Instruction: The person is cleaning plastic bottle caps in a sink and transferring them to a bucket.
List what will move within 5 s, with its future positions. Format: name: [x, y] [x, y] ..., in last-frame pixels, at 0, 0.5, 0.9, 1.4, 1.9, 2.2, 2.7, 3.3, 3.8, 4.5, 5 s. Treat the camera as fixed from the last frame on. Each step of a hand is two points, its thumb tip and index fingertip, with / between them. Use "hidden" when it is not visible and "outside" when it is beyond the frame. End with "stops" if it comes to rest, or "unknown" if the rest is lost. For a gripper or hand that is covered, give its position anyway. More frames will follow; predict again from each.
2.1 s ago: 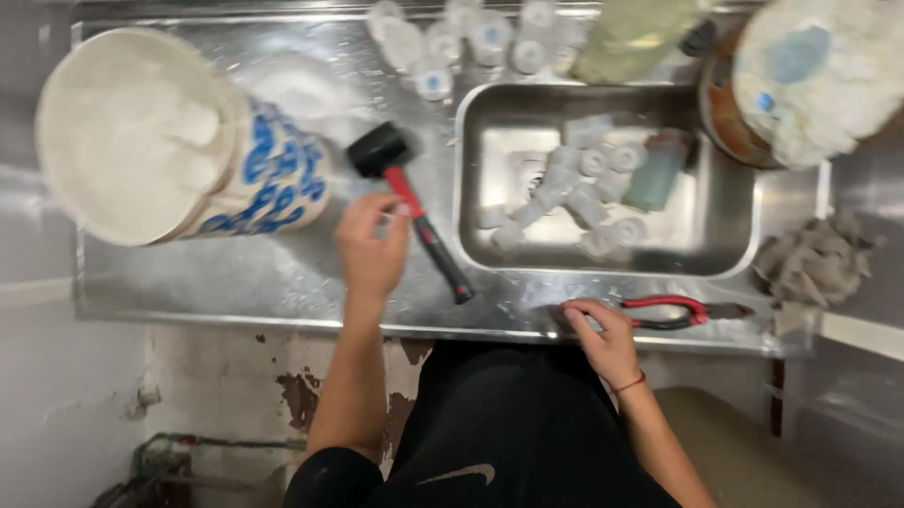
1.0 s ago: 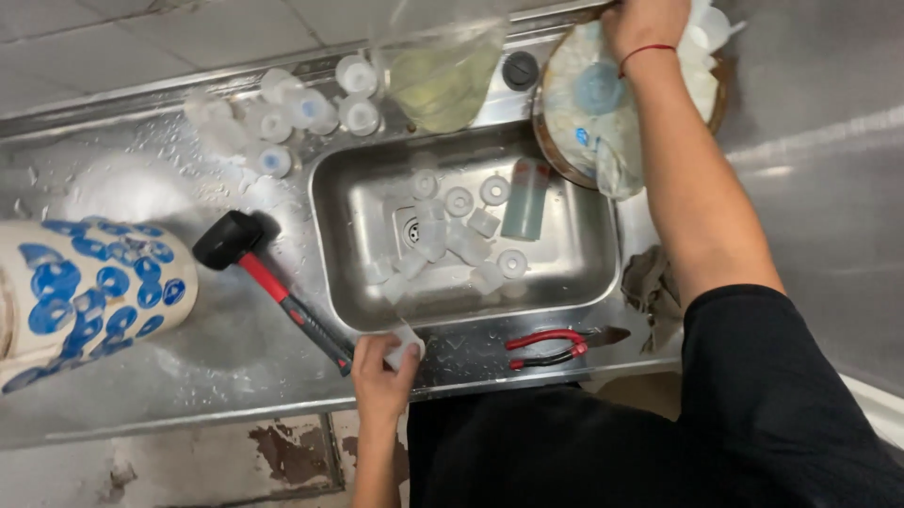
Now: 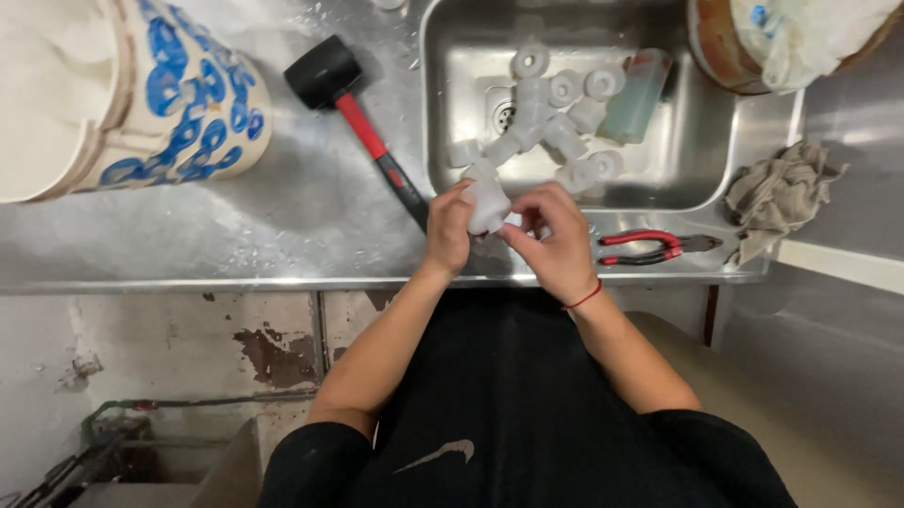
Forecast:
white plastic bottle cap: [484, 206] [396, 236] [386, 233] [389, 226] [377, 223] [371, 227] [396, 226] [413, 225] [430, 229] [505, 241] [543, 202]
small white plastic plug: [513, 220] hidden hidden hidden hidden hidden hidden [441, 234] hidden hidden hidden
small white plastic plug: hidden hidden hidden hidden hidden hidden hidden hidden hidden outside [600, 183]
left hand: [475, 200]/[489, 218] [386, 220]/[399, 247] [376, 218]/[393, 245] [381, 210]/[395, 245] [367, 207]/[385, 237] [357, 211]/[380, 237] [374, 219]/[392, 228] [397, 224]/[434, 236] [415, 234]/[437, 234] [492, 247]/[496, 228] [520, 188]/[548, 192]
right hand: [499, 225]/[507, 206] [402, 253]/[389, 213] [385, 252]/[375, 208] [376, 235]/[371, 198] [364, 229]/[357, 206] [360, 229]/[353, 207] [360, 260]/[381, 177] [439, 247]/[442, 221] [786, 43]/[785, 25] outside [596, 192]/[600, 172]

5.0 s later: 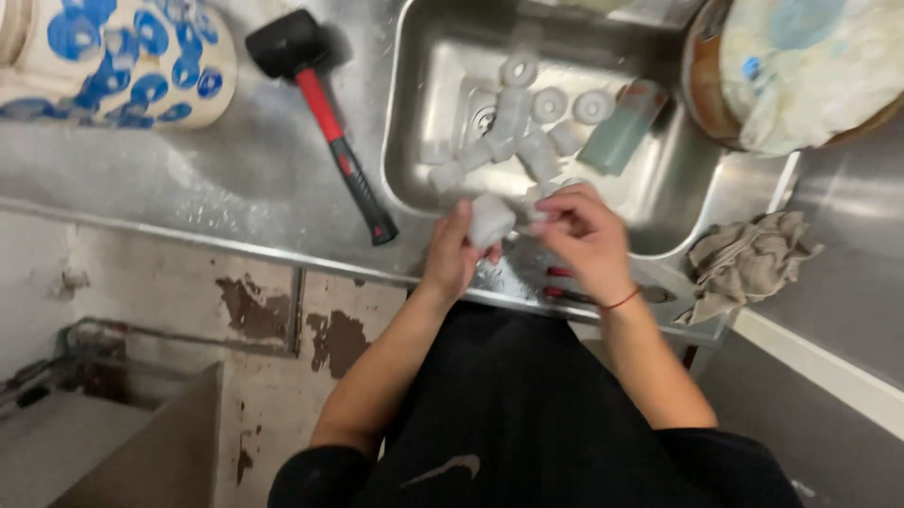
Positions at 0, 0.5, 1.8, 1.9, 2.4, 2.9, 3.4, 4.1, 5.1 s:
white plastic bottle cap: [487, 222] [420, 220] hidden hidden hidden hidden hidden hidden hidden
white plastic bottle cap: [538, 155] [538, 155] [538, 155] [538, 155] [529, 192] [484, 218] [466, 207] [345, 204] outside
left hand: [465, 203]/[496, 212] [412, 196]/[431, 231] [476, 174]/[479, 159] [513, 182]/[541, 159] [520, 217]/[511, 196] [469, 207]/[476, 225] [450, 174]/[475, 206] [353, 178]/[364, 213] outside
right hand: [531, 225]/[539, 205] [408, 238]/[416, 190] [529, 284]/[522, 285] [594, 290]/[579, 294] [886, 69]/[893, 60] unknown

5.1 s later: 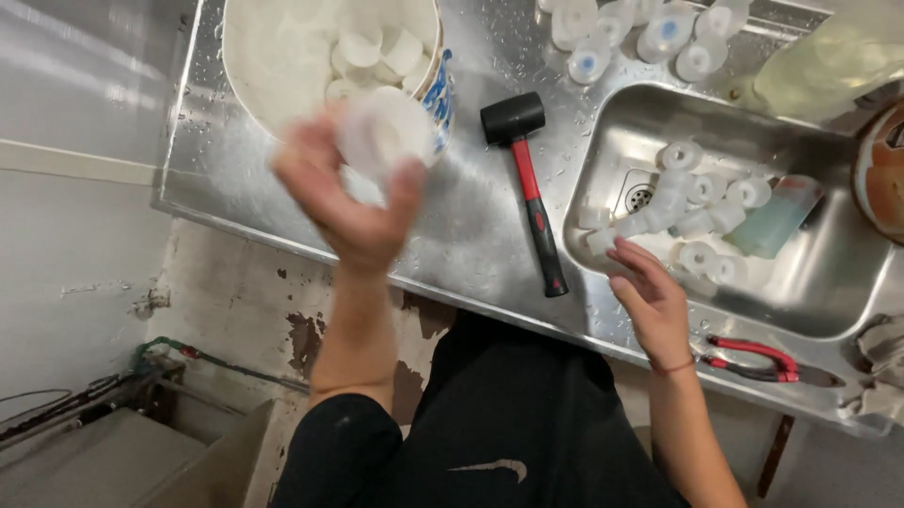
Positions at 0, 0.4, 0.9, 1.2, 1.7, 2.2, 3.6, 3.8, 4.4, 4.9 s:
white plastic bottle cap: [695, 258] [695, 258] [692, 248] [716, 253] [687, 293] [670, 268] hidden hidden hidden hidden
white plastic bottle cap: [727, 270] [727, 270] [727, 270] [727, 270] [727, 270] [727, 270] [727, 270] [727, 270] [745, 259] [674, 271]
left hand: [418, 172]/[339, 134] [522, 185]/[479, 155] [677, 260]/[691, 254] [705, 262]/[703, 260] [680, 282]/[678, 295] [663, 234]/[672, 271] [595, 215]/[598, 196] [679, 277]/[697, 267] [725, 267]/[724, 269] [670, 260]/[671, 281]
right hand: [611, 281]/[617, 253] [729, 312]/[727, 297] [850, 277]/[850, 262] outside outside [691, 298]/[712, 285] [663, 315]/[660, 302] [721, 336]/[718, 324] outside unknown

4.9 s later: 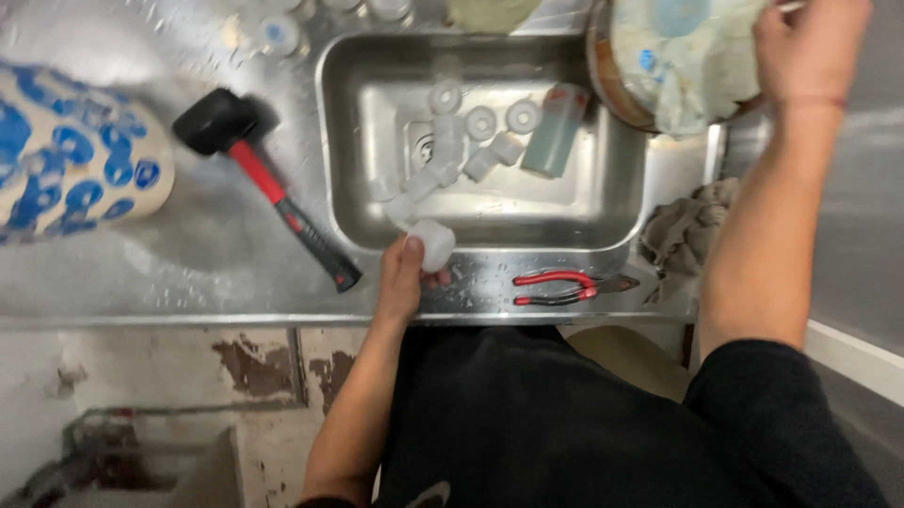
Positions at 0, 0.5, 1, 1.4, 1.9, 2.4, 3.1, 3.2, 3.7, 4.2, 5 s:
white plastic bottle cap: [431, 244] [399, 244] [271, 276] outside hidden hidden hidden hidden hidden hidden hidden
white plastic bottle cap: [400, 209] [400, 209] [400, 209] [400, 209] [400, 209] [428, 189] [422, 224] [428, 220] [378, 239] [275, 271] hidden
left hand: [417, 237]/[438, 252] [385, 227]/[401, 246] [276, 256]/[297, 267] outside [340, 191]/[338, 178] [432, 201]/[428, 203] [417, 232]/[423, 232] [419, 228]/[427, 231] [373, 215]/[396, 226] [263, 256]/[292, 278] outside

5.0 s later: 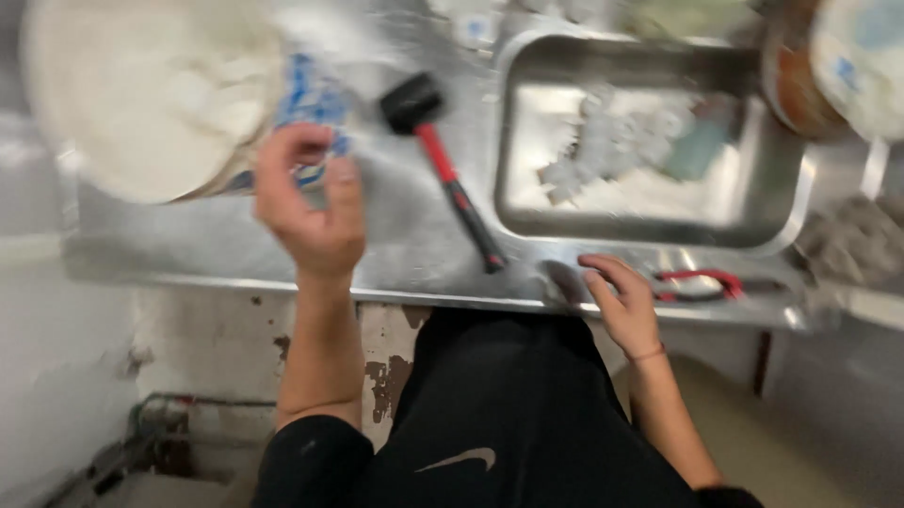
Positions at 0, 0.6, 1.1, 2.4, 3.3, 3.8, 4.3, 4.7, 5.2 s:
white plastic bottle cap: [562, 192] [570, 212] [579, 232] [502, 249] hidden hidden hidden hidden hidden
white plastic bottle cap: [555, 174] [555, 174] [555, 174] [555, 174] [555, 174] [556, 192] [558, 215] [601, 221] [557, 218]
small white plastic plug: hidden hidden hidden hidden hidden hidden hidden [793, 180] [610, 247]
left hand: [356, 162]/[327, 132] [564, 196]/[565, 178] [579, 240]/[584, 205] [501, 236]/[506, 211] [517, 154]/[509, 132] [569, 176]/[550, 183] [581, 213]/[567, 224] [601, 201]/[609, 215] [554, 195]/[570, 230]
right hand: [590, 273]/[582, 262] [746, 260]/[741, 247] [902, 48]/outside [493, 260]/[493, 237] [607, 275]/[598, 267] [843, 183]/[840, 172] outside [792, 180]/[802, 162] [603, 254]/[610, 238]

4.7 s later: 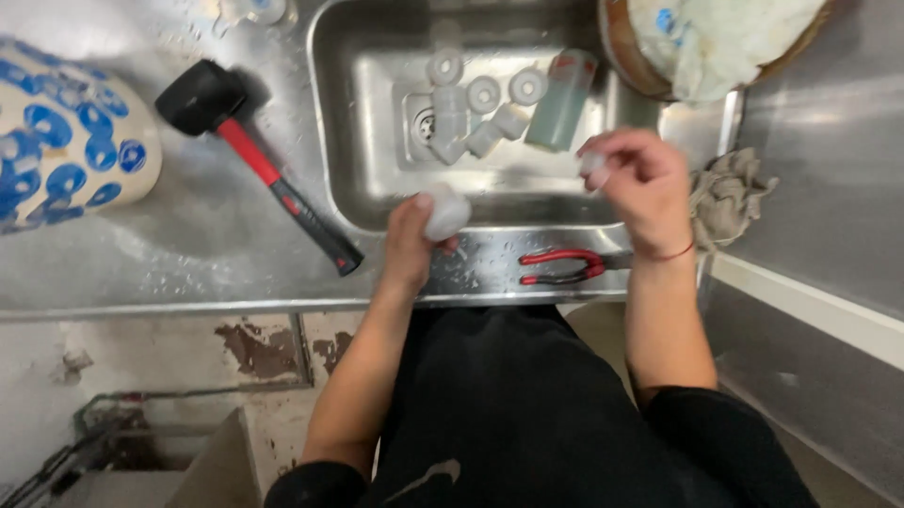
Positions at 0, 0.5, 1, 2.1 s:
white plastic bottle cap: [445, 213] [365, 229] [292, 244] hidden
small white plastic plug: [593, 168] [402, 264] hidden hidden
left hand: [425, 200]/[445, 209] [340, 211]/[377, 242] [279, 224]/[307, 252] [1, 240]/outside
right hand: [591, 168]/[600, 148] [396, 272]/[401, 254] [273, 272]/[297, 243] [455, 263]/[449, 251]

